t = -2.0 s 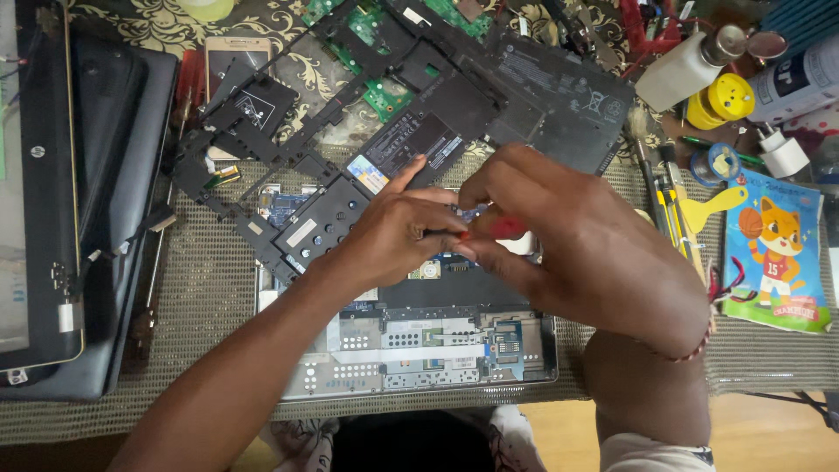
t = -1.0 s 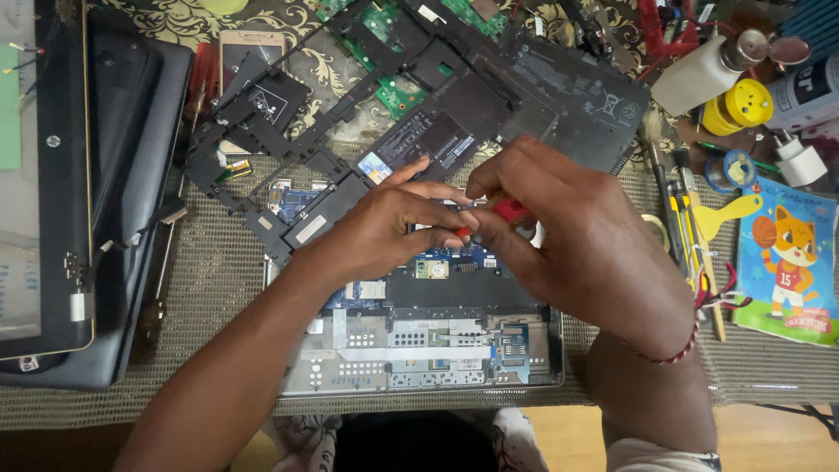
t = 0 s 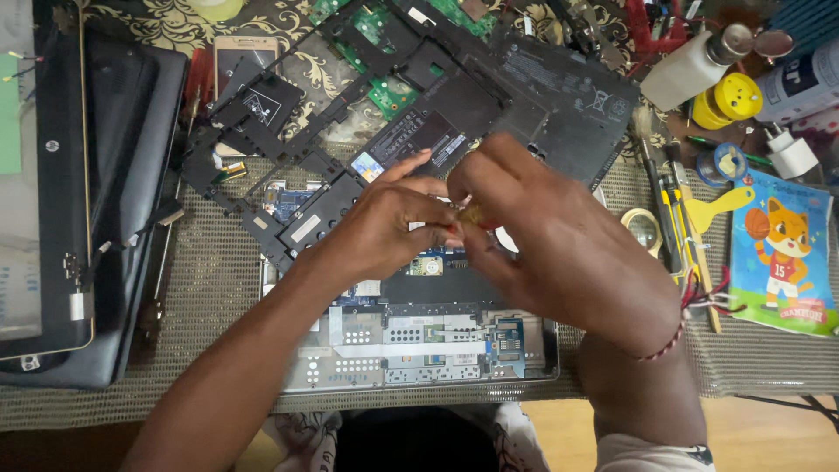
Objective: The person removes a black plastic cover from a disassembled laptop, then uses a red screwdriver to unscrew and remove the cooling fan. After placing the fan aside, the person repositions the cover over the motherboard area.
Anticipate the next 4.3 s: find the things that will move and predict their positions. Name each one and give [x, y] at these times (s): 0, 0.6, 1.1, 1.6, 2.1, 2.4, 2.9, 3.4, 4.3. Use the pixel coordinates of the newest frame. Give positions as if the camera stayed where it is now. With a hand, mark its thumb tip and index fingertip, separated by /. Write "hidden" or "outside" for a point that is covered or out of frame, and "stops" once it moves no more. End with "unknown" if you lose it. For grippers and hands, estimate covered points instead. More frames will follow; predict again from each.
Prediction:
red-handled screwdriver: [472, 218] [469, 215] [467, 213] [470, 209] [470, 210] [495, 209] [494, 208] [496, 207] [486, 224]
left hand: [458, 232]/[463, 234] [461, 239]/[463, 236] [450, 236]/[456, 224] [450, 241]/[455, 236] [450, 245]/[452, 239] [455, 244]/[469, 216] [460, 239]/[472, 226] stops
right hand: [462, 230]/[474, 217] [449, 232]/[464, 221] [440, 227]/[450, 194] [453, 236]/[458, 189] [456, 238]/[455, 190] [482, 222]/[488, 190] [489, 219]/[480, 190] [487, 221]/[487, 193] [483, 231]/[486, 229]

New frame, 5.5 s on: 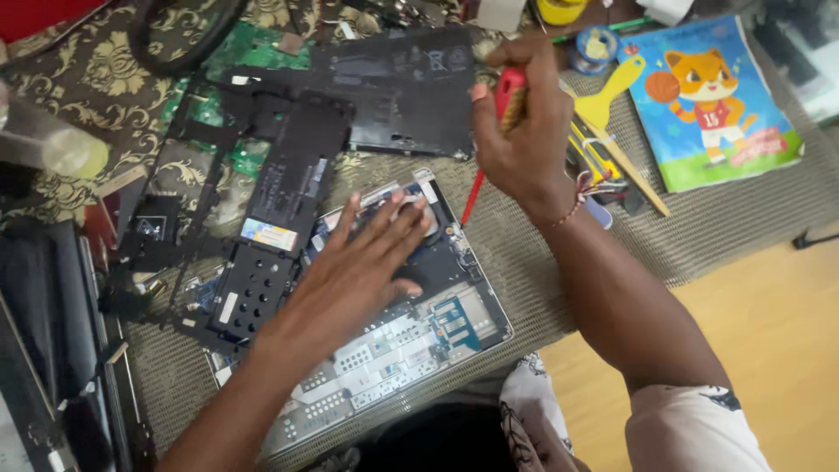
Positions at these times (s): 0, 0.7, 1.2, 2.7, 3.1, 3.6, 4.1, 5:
red-handled screwdriver: [496, 138] [523, 126] [509, 131] [498, 137] [499, 135] [492, 130] [505, 129] [576, 101]
left hand: [420, 289]/[432, 218] [447, 270]/[446, 204] [440, 270]/[443, 207] [444, 270]/[443, 207] [444, 267]/[448, 211] [455, 274]/[447, 222] [451, 138]/[443, 78] [526, 159]/[515, 102]
right hand: [483, 81]/[494, 62] [522, 59]/[536, 42] [499, 75]/[514, 56] [485, 80]/[495, 61] [484, 81]/[493, 61] [476, 71]/[487, 53] [498, 72]/[503, 55] [579, 39]/[586, 28]

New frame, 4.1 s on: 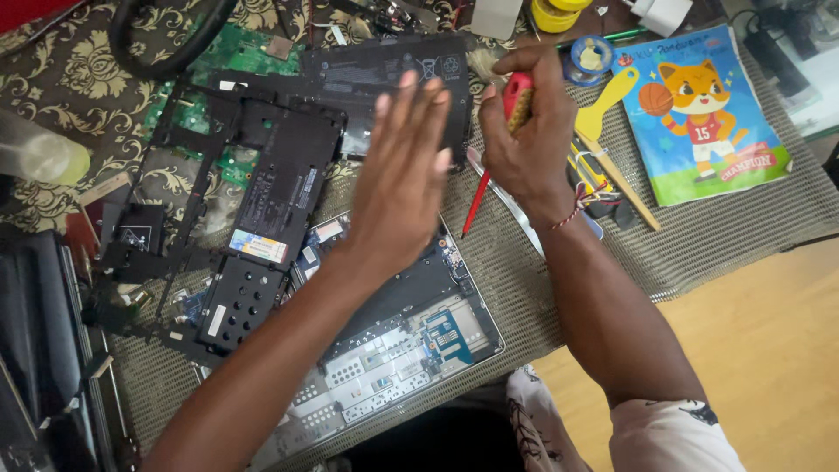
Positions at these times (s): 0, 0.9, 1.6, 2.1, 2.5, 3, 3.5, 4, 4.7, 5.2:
red-handled screwdriver: [501, 142] [572, 115] [514, 164] [488, 200] [486, 206] [468, 207] stops
black plastic laptop frame cover: [216, 223] [216, 223] [216, 223] [216, 223] [216, 223] [216, 223] [216, 223] [216, 223] [216, 223] [234, 236]
left hand: [446, 154]/[438, 93] [521, 171]/[511, 113] [470, 136]/[470, 77] [425, 269]/[434, 227] [428, 258]/[430, 224] [428, 267]/[429, 228] [362, 346]/[334, 269] [217, 437]/[145, 395] [224, 398]/[142, 373] [253, 388]/[176, 343]
right hand: [494, 89]/[500, 73] [577, 59]/[584, 49] [486, 120]/[494, 117] [450, 184]/[461, 157] [451, 203]/[451, 162] [447, 285]/[428, 237] [448, 272]/[432, 246] [440, 275]/[424, 245] [431, 285]/[424, 244] [438, 285]/[426, 238]

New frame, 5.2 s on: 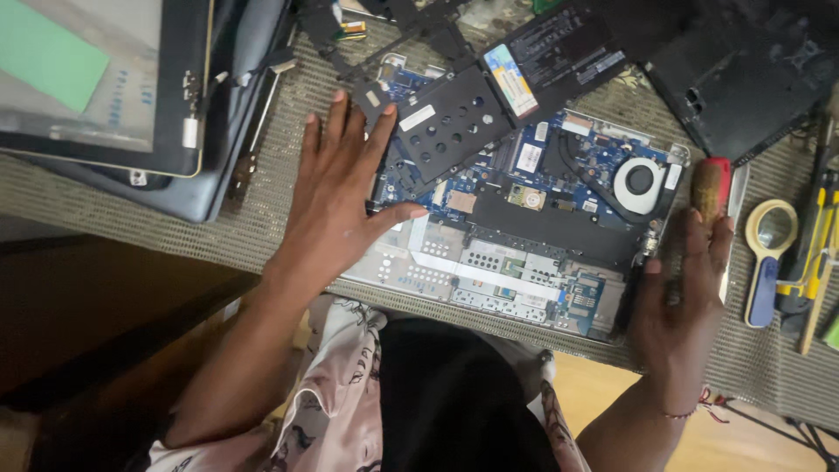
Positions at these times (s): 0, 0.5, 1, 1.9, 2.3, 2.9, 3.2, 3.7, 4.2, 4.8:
red-handled screwdriver: [708, 216] [732, 230] [726, 235] [726, 236] [722, 238] [786, 258] [790, 263] [764, 244] [753, 232] [746, 230]
black plastic laptop frame cover: [488, 46] [488, 35] outside outside outside [456, 43] [464, 57] [468, 17] outside outside
left hand: [427, 212]/[388, 108] [422, 203]/[388, 103] [440, 179]/[402, 84] [350, 87]/[337, 105] [303, 126]/outside [136, 231]/[201, 75] [103, 226]/[168, 78] [201, 193]/[199, 55] [296, 121]/[259, 11] [305, 101]/outside
right hand: [660, 261]/[694, 214] [741, 286]/[747, 237] [743, 277]/[744, 244] [735, 268]/[737, 246] [736, 261]/[738, 248] [782, 286]/[790, 273] [789, 288]/[792, 269] [748, 273]/[776, 267] [735, 244]/[757, 223] [737, 245]/[761, 214]

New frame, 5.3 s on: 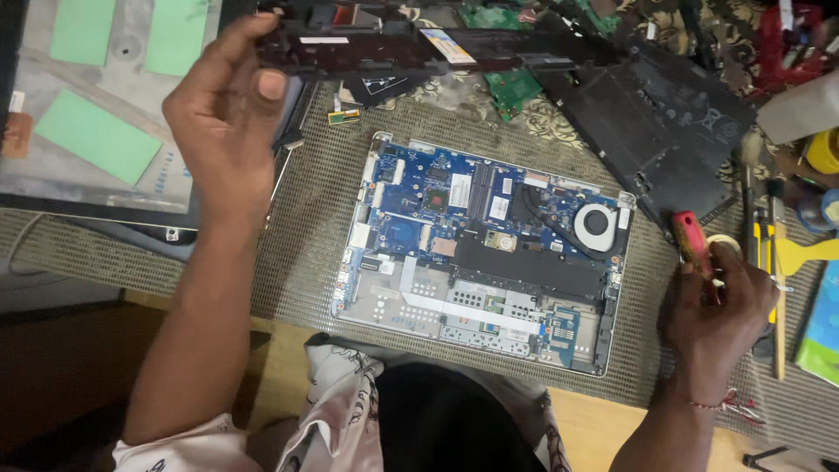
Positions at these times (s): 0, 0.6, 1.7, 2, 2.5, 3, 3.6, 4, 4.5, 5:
black plastic laptop frame cover: [439, 37] [441, 39] [539, 97] [522, 160] [548, 205] [517, 237] [494, 253] [496, 252] [493, 251] [486, 253]
left hand: [274, 80]/[269, 22] [279, 94]/[271, 31] [290, 206]/[294, 93] [290, 258]/[293, 158] [319, 280]/[325, 176] [367, 298]/[359, 225] [372, 297]/[374, 243] [375, 297]/[372, 241] [383, 295]/[370, 241] [378, 286]/[360, 236]
right hand: [692, 269]/[710, 246] [697, 277]/[711, 250] [708, 282]/[728, 246] [761, 275]/[774, 262] [808, 346]/[792, 262] [673, 326]/[698, 280] [638, 331]/[650, 293] [641, 329]/[643, 294] [633, 327]/[645, 293] [642, 323]/[663, 288]

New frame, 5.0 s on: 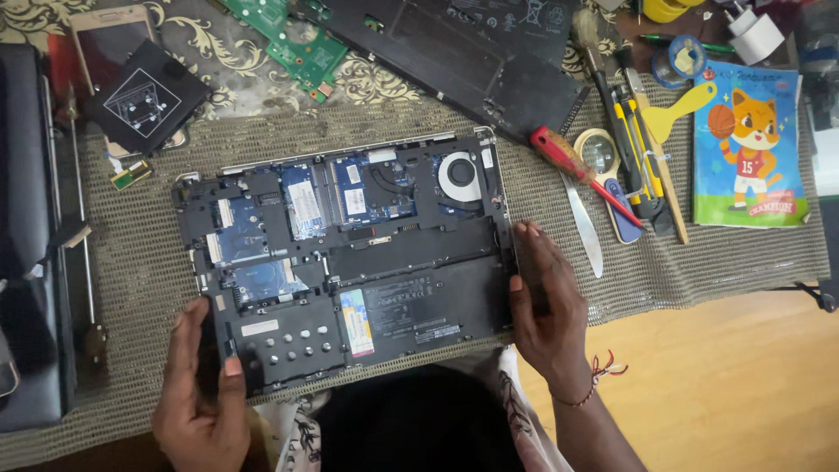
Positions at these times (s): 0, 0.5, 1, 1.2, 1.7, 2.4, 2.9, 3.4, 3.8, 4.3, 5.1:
black plastic laptop frame cover: [349, 265] [348, 264] [349, 260] [352, 258] [367, 260] [360, 265] [356, 265] stops
left hand: [234, 362]/[182, 322] [259, 344]/[195, 287] [265, 340]/[210, 276] [218, 307]/[147, 237] [236, 279]/[193, 216] [227, 277]/[162, 212] [424, 252]/[418, 158] [433, 215]/[426, 138] [435, 214]/[427, 138] [435, 213]/[434, 136] [439, 210]/[441, 131]
right hand: [519, 276]/[526, 231] [528, 277]/[527, 237] [539, 272]/[534, 238] [544, 273]/[538, 237] [525, 278]/[526, 238] [485, 289]/[481, 242] [488, 284]/[484, 237] [497, 280]/[497, 227] [501, 262]/[529, 195] [490, 268]/[496, 210] [527, 245]/[536, 190]

